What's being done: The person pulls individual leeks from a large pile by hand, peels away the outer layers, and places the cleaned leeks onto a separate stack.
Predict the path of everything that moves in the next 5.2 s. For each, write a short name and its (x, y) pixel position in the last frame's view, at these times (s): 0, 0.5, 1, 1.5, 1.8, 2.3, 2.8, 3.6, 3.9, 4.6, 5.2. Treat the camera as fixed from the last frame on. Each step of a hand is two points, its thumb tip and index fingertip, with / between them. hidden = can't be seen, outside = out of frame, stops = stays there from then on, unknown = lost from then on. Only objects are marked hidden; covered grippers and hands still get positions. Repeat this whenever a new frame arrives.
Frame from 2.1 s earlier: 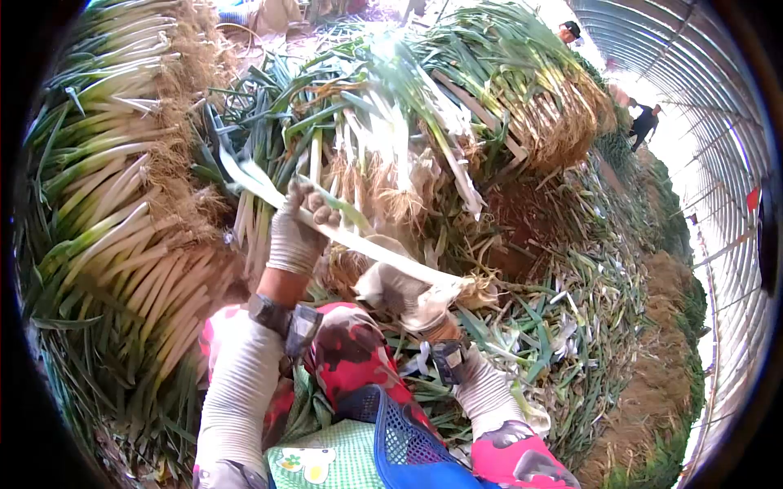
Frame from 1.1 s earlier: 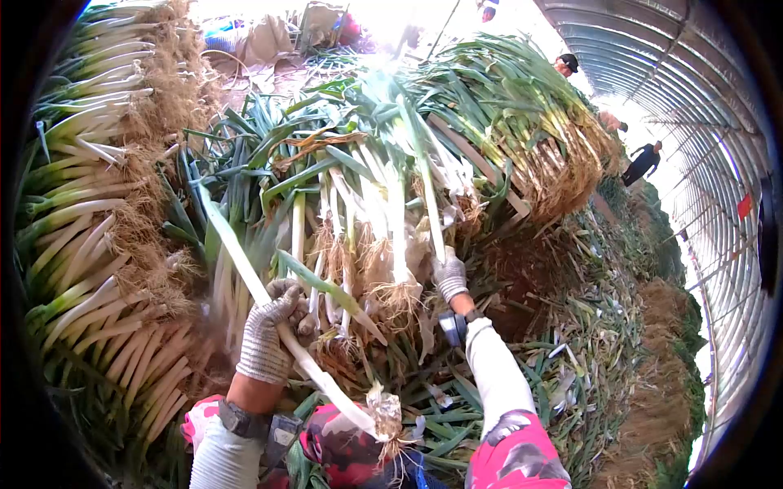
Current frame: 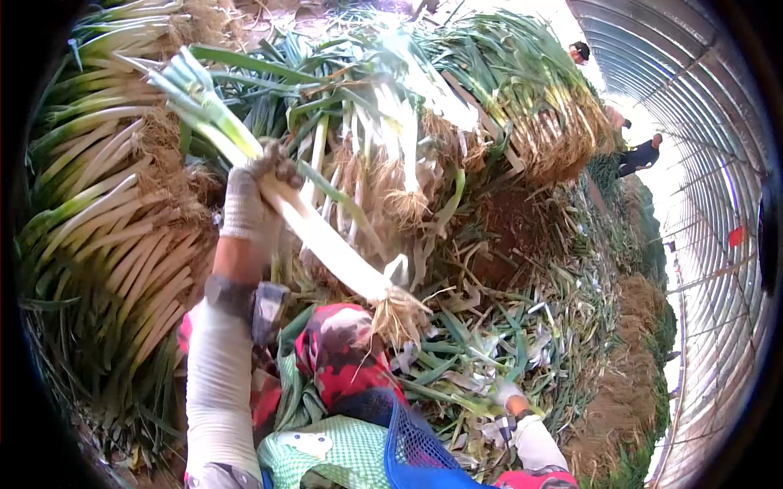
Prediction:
long white leek with green top: (279, 198) (272, 181) (323, 221) (326, 244) (319, 229) (342, 240) (305, 217) (316, 217) (327, 244) (339, 276) (313, 279)
leek with pale green neck: (286, 196) (277, 181) (330, 215) (337, 235) (330, 223) (352, 238) (316, 212) (327, 217) (337, 240) (347, 270) (326, 277)
thick leek with bushy roots: (407, 144) (403, 126) (419, 200) (352, 240) (334, 220) (359, 233) (329, 206) (337, 208) (349, 235) hidden hidden
slender white leek: hidden hidden hidden hidden hidden hidden (394, 122) (387, 149) (398, 181) (376, 262) (342, 274)
left hand: (276, 144)/(276, 141) (281, 141)/(269, 137) (345, 196)/(339, 182) (339, 214)/(335, 198) (343, 210)/(329, 188) (366, 225)/(349, 195) (324, 192)/(318, 185) (335, 197)/(328, 179) (342, 215)/(346, 206) (343, 227)/(347, 222) (328, 237)/(337, 231)
right hand: (488, 384)/(492, 371) (392, 146)/(410, 138) (415, 273)/(429, 256) (405, 350)/(413, 323) (471, 342)/(474, 327) (443, 99)/(438, 106) (405, 151)/(413, 140) (391, 200)/(408, 190) (436, 249)/(433, 239) (422, 313)/(412, 297) (419, 304)/(433, 266)

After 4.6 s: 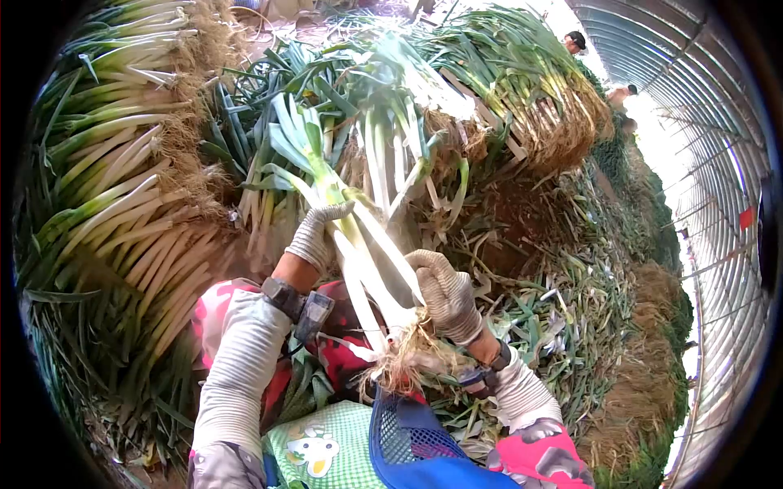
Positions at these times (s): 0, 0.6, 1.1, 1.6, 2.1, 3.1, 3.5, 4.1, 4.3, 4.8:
long white leek with green top: (346, 251) (322, 250) (316, 247) (306, 243) (331, 243) (324, 232) (333, 234) (153, 209) hidden (93, 209)
leek with pale green neck: (355, 247) (335, 251) (325, 247) (317, 240) (341, 239) (332, 227) (340, 230) (161, 196) hidden (93, 194)
slender white leek: (378, 232) (348, 245) (342, 247) (335, 233) (356, 238) hidden hidden hidden hidden hidden
slender white leek: hidden (380, 171) (380, 171) (380, 171) (394, 179) (331, 219) (319, 263) (78, 227) (71, 125) (100, 180)
left hand: (348, 204)/(353, 202) (334, 211)/(343, 207) (312, 217)/(322, 209) (302, 215)/(309, 208) (339, 222)/(342, 214) (316, 199)/(320, 190) (344, 225)/(351, 213) (99, 228)/(113, 186) unknown
right hand: (420, 274)/(411, 261) (424, 280)/(436, 242) (415, 226)/(410, 223) (440, 295)/(440, 291) (395, 246)/(402, 243) (481, 348)/(483, 336) (356, 301)/(369, 233) (339, 348)/(318, 263) (159, 247)/(120, 152) (347, 197)/(349, 182)

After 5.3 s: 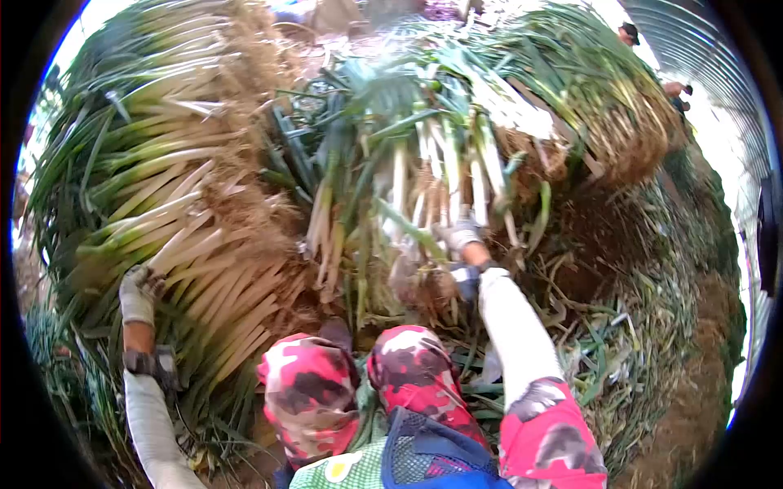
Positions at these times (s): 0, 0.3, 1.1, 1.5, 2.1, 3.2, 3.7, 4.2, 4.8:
thick leek with dark leaves: (453, 177) (459, 198) (244, 273) (158, 302) (161, 299) (134, 252) (95, 214) (155, 202) (139, 216)
leek with short splayed leaves: hidden hidden hidden hidden hidden hidden hidden (486, 180) (456, 238)
left hand: (143, 265)/(145, 265) (385, 279)/(385, 270) (250, 257)/(244, 235) (144, 288)/(153, 292) (150, 285)/(157, 292) (130, 248)/(125, 275) (101, 220)/(103, 225) (111, 243)/(106, 229) (114, 238)/(111, 224)
right hand: (434, 224)/(463, 210) (458, 249)/(464, 245) (499, 308)/(499, 282) (207, 231)/(191, 215) (338, 230)/(339, 223) (463, 302)/(459, 292) (508, 321)/(513, 309) (490, 194)/(504, 183) (454, 234)/(466, 229)

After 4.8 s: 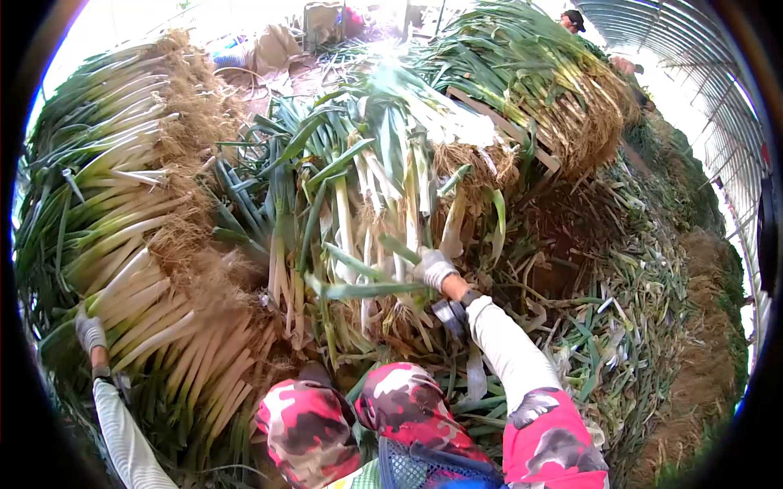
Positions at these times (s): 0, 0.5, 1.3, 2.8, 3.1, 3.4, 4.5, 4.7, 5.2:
leek with short splayed leaves: (410, 269) (537, 352) (316, 330) (342, 241) (337, 290) (312, 281) (386, 263) (303, 265) (295, 266)
yellowish green leek: hidden hidden hidden (382, 244) (355, 267) (323, 268) (406, 298) (330, 297) (308, 260)
left hand: (92, 313)/(86, 299) (457, 367)/(457, 326) (249, 273)/(268, 271) (376, 255)/(375, 236) (337, 263)/(339, 247) (302, 250)/(303, 233) (356, 212)/(361, 206) (293, 250)/(296, 233) (330, 269)/(318, 248)
right hand: (406, 266)/(419, 258) (564, 277)/(552, 274) (540, 408)/(541, 396) (453, 333)/(436, 332) (519, 330)/(511, 331) (563, 374)/(574, 364) (520, 317)/(513, 305) (563, 365)/(558, 360) (382, 183)/(388, 164)

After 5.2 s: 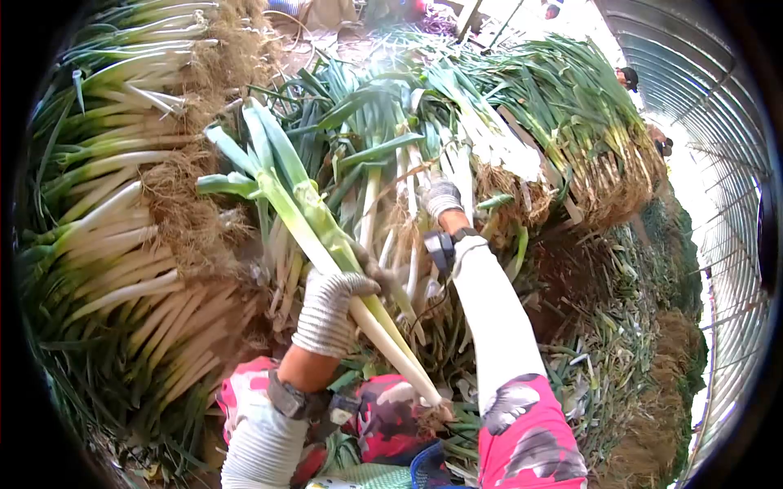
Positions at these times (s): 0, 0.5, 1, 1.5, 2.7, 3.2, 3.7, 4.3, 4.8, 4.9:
leek with short splayed leaves: (330, 271) (340, 286) (391, 333) (413, 330) (427, 334) (453, 444) (384, 486) outside hidden outside
yellowish green leek: (349, 269) (352, 275) (400, 321) (419, 338) (428, 348) (463, 417) (396, 450) (382, 464) outside outside
leek with loose outer skin: (418, 177) (413, 234) (421, 305) (447, 304) (445, 351) (489, 410) (425, 443) (412, 456) outside outside
left hand: (376, 287)/(362, 257) (371, 275)/(356, 252) (419, 318)/(412, 306) (441, 315)/(428, 292) (436, 308)/(436, 303) (497, 443)/(498, 409) outside/(434, 469) outside unknown
right hand: (421, 187)/(432, 169) (414, 271)/(421, 264) (441, 363)/(435, 354) (501, 354)/(496, 353) (535, 460)/(519, 455) (532, 422)/(563, 386) (585, 431)/(582, 424) (589, 395)/(605, 379) (388, 485)/(382, 473) (482, 380)/(482, 368)

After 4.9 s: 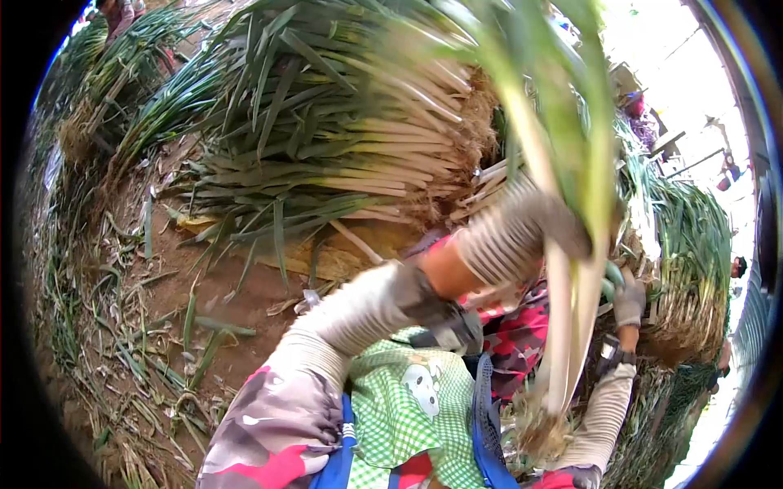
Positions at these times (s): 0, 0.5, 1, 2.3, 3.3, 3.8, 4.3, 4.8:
leek with short splayed leaves: (551, 214) (333, 212) (310, 229) (326, 228) hidden hidden hidden hidden
yellowish green leek: (575, 214) (342, 222) (330, 230) (342, 229) hidden hidden hidden hidden
leek with loose outer skin: (597, 220) (339, 202) (326, 217) (341, 217) hidden hidden hidden hidden
small bunch of leeks: (504, 174) (504, 174) (504, 174) (504, 174) (508, 170) (576, 174) (594, 251) (602, 305)
left hand: (567, 253)/(584, 220) (333, 198)/(330, 199) (281, 219)/(282, 225) (391, 310)/(390, 298) (504, 183)/(496, 165) (577, 179)/(575, 186) (597, 280)/(593, 280) (607, 280)/(592, 301)
right hand: (616, 286)/(616, 282) (530, 420)/(534, 421) (525, 400)/(527, 399) (533, 342)/(533, 341) (498, 193)/(508, 200) (582, 187)/(570, 185) (607, 281)/(609, 277) (601, 328)/(596, 315)

